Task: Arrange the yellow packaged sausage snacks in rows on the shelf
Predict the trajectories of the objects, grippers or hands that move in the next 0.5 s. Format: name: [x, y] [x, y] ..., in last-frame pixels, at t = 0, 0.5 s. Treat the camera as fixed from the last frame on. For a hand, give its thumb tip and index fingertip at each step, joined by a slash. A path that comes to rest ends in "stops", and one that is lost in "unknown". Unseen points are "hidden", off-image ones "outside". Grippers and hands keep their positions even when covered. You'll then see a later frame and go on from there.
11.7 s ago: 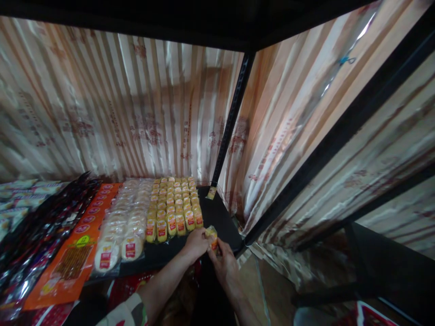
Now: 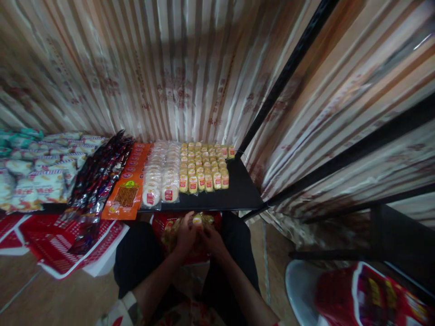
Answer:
yellow packaged sausage snack: [198, 221] [219, 212]
left hand: [194, 224]/[195, 214] [216, 212]/[214, 203]
right hand: [200, 231]/[198, 233] [222, 218]/[216, 213]

